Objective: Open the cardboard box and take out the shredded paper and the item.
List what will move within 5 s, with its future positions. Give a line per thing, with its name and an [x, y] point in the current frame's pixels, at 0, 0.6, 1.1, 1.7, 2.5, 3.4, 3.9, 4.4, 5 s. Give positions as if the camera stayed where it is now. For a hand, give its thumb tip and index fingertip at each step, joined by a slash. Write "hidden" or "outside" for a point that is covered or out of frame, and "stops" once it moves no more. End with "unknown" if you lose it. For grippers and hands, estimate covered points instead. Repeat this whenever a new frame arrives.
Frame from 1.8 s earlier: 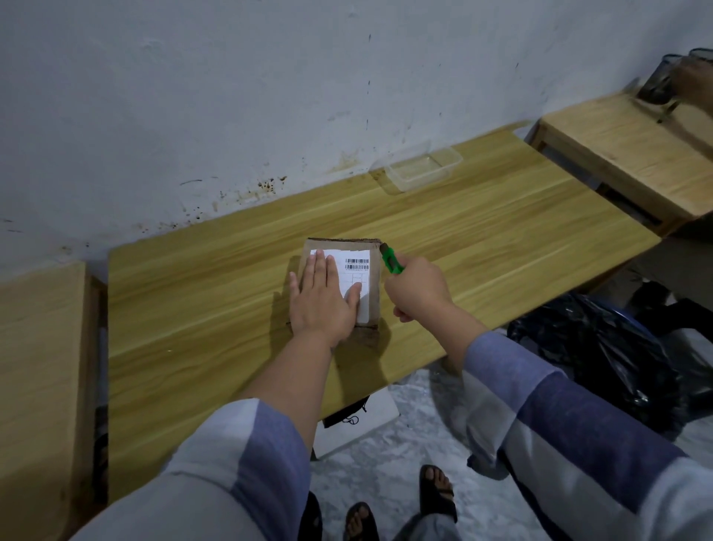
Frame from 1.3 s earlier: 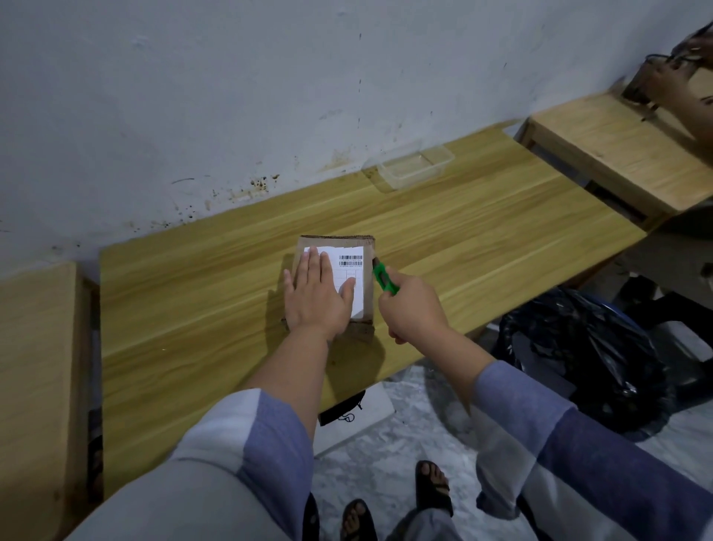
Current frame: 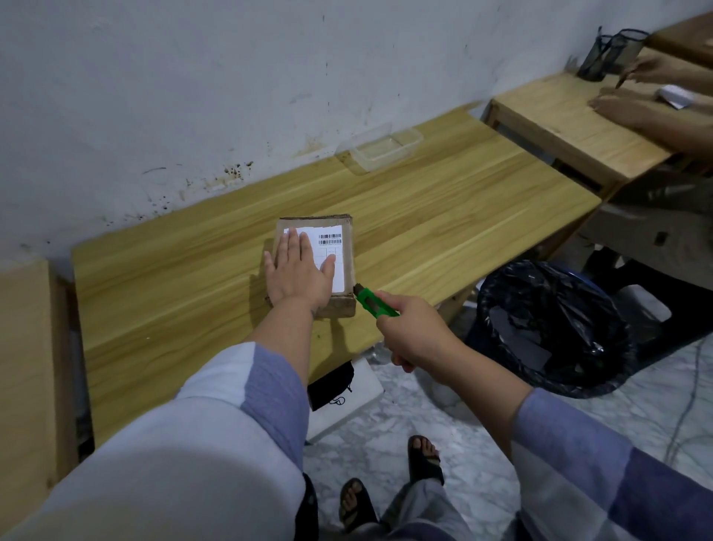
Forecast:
green box cutter: [379, 307] [417, 259] [365, 201] [322, 183] [330, 188] stops
left hand: [329, 254]/[299, 232] [329, 254]/[300, 230] [325, 230]/[298, 208] [323, 230]/[296, 209] [333, 245]/[313, 223] [317, 297]/[267, 260] [314, 299]/[251, 262] [311, 301]/[250, 262] [305, 308]/[241, 272]
right hand: [387, 320]/[371, 285] [415, 254]/[401, 230] [361, 207]/[361, 197] [323, 190]/[328, 179] [356, 226]/[348, 225] [327, 274]/[323, 276] [319, 296]/[309, 287] [312, 284]/[313, 286] [305, 288]/[309, 289]

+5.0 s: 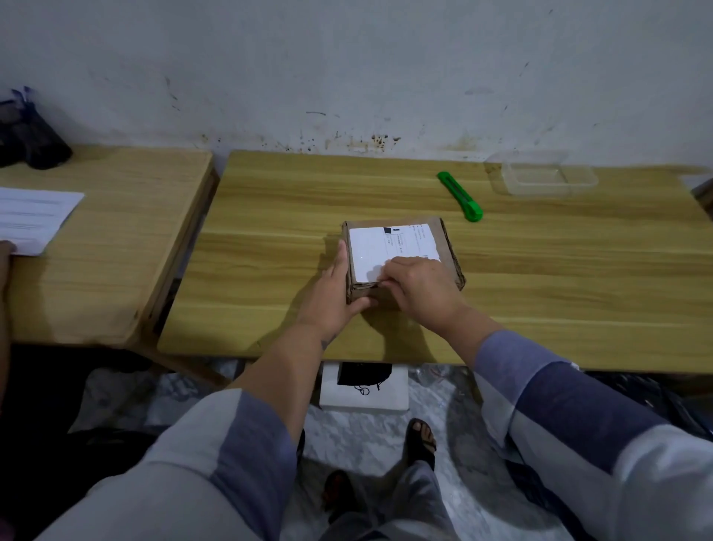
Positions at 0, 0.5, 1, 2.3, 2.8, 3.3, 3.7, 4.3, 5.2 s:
left hand: [375, 298]/[338, 236] [371, 299]/[338, 237] [366, 301]/[339, 237] [381, 292]/[343, 234] [379, 289]/[342, 233] [379, 277]/[344, 227] [368, 267]/[345, 229] [368, 274]/[344, 233] [361, 239]/[352, 217]
right hand: [384, 280]/[387, 283] [376, 293]/[370, 279] [373, 278]/[377, 281] [397, 289]/[397, 279] [396, 267]/[399, 270] [394, 273]/[396, 270] [421, 276]/[426, 255] [424, 268]/[430, 260] [470, 250]/[476, 216]

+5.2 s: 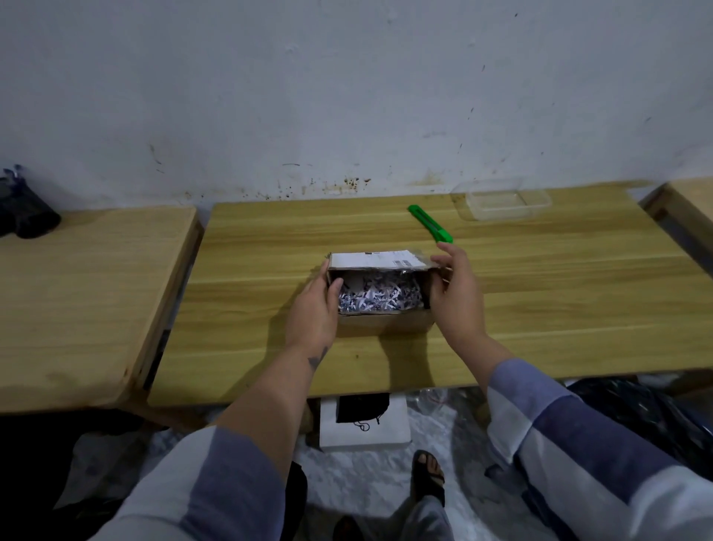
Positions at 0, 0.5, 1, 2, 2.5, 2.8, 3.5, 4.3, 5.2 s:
small brown cardboard box: [381, 294] [379, 280] [378, 272] [373, 275] [372, 267] stops
bunch of white shredded paper: [380, 296] [380, 296] [380, 296] [380, 296] [375, 278] [368, 286] [370, 273] [583, 256] [570, 289]
left hand: [337, 276]/[328, 256] [343, 250]/[326, 224] [335, 231]/[314, 176] [314, 231]/[312, 189] [374, 288]/[368, 243] [362, 301]/[369, 247] [360, 269]/[371, 240] [588, 257]/[604, 231] [579, 286]/[582, 263]
right hand: [438, 276]/[439, 245] [441, 231]/[437, 218] [422, 225]/[431, 175] [414, 207]/[414, 191] [386, 272]/[383, 246] [379, 293]/[377, 252] [375, 270]/[372, 238] [609, 263]/[598, 229] [596, 281]/[591, 275]

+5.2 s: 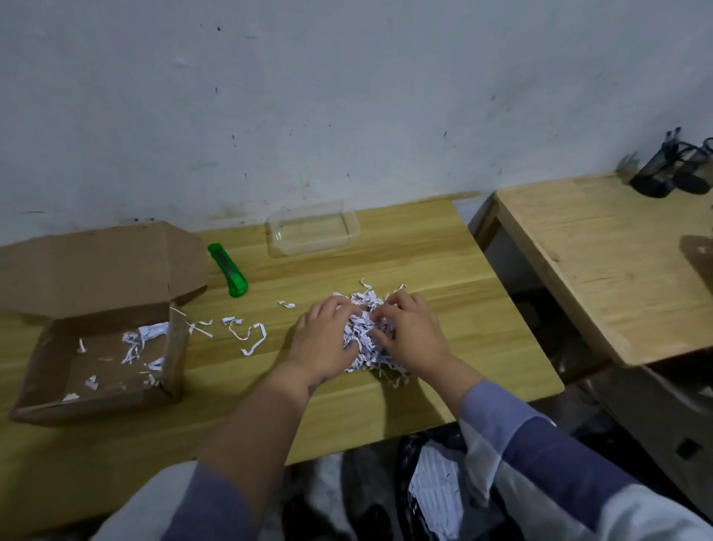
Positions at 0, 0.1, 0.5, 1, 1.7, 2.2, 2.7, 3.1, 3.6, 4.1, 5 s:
mint-green bottle in card pack: hidden hidden [370, 316] [370, 316] [370, 316] [366, 289] [433, 280] stops
mint-green bottle in card pack: hidden hidden [365, 334] [365, 334] [365, 334] [365, 334] [365, 334] [365, 334] [364, 333] [373, 288] [439, 262]
left hand: [355, 338]/[362, 309] [341, 334]/[351, 316] [335, 326]/[337, 301] [347, 352]/[332, 302] [349, 352]/[335, 312] stops
right hand: [371, 331]/[372, 322] [381, 332]/[386, 327] [409, 313]/[408, 311] [371, 316]/[372, 304] [393, 289]/[389, 290] [366, 280]/[362, 270] [432, 263]/[432, 262] [438, 260]/[440, 252] [353, 330]/[361, 328] [370, 276]/[374, 260] [427, 260]/[453, 235]

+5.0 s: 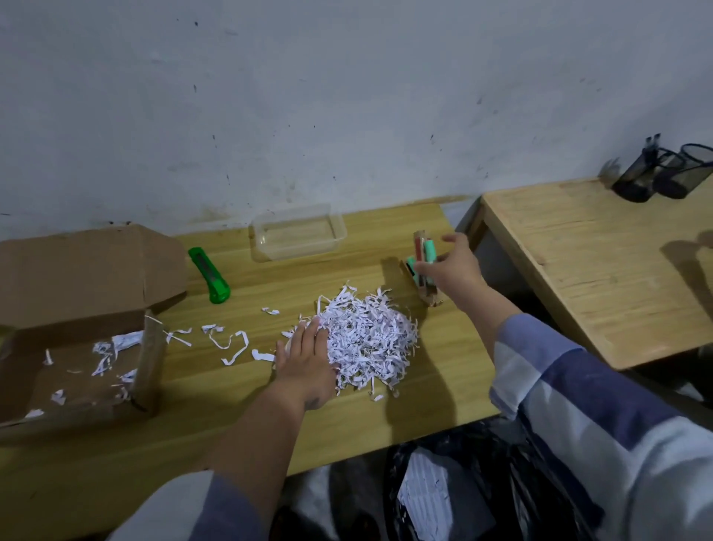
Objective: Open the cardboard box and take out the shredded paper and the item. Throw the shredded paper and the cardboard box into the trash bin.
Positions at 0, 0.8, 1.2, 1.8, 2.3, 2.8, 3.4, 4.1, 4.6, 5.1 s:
bunch of white shredded paper: [362, 339] [348, 340] [306, 352] [326, 353] [346, 360] [345, 335] [416, 316] [484, 496] [430, 505] [430, 505]
mint-green bottle in card pack: [427, 265] [440, 275] stops
left hand: [331, 359]/[320, 322] [332, 356]/[320, 309] [273, 353]/[259, 305] [286, 347]/[277, 309] [320, 342]/[330, 316] [339, 361]/[340, 302] [403, 347]/[415, 300] [507, 532]/[510, 481] [465, 512]/[463, 515] [488, 504]/[491, 510]
right hand: [415, 263]/[441, 239] [353, 330]/[354, 304] [311, 328]/[303, 316] [315, 320]/[305, 309] [352, 327]/[348, 308] [349, 355]/[351, 295] [421, 340]/[422, 312] [510, 532]/[528, 497] [483, 532]/[479, 514] [509, 526]/[505, 504]

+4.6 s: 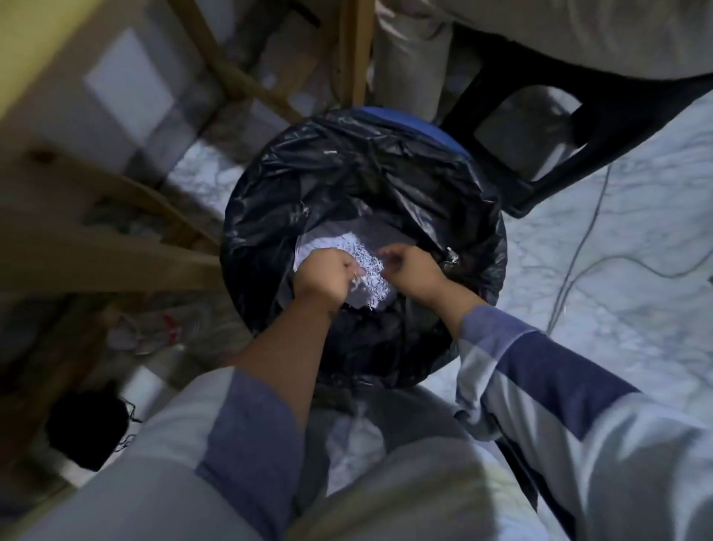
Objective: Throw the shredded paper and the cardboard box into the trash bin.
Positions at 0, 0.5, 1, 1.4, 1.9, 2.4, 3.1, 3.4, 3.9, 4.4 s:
small bunch of white paper scraps: outside outside outside outside outside outside outside outside outside [254, 102]
left hand: [356, 269]/[357, 273] [354, 250]/[356, 255] [221, 135]/[289, 45] unknown
right hand: [386, 271]/[377, 256] [391, 253]/[379, 230] [333, 144]/[261, 118] unknown

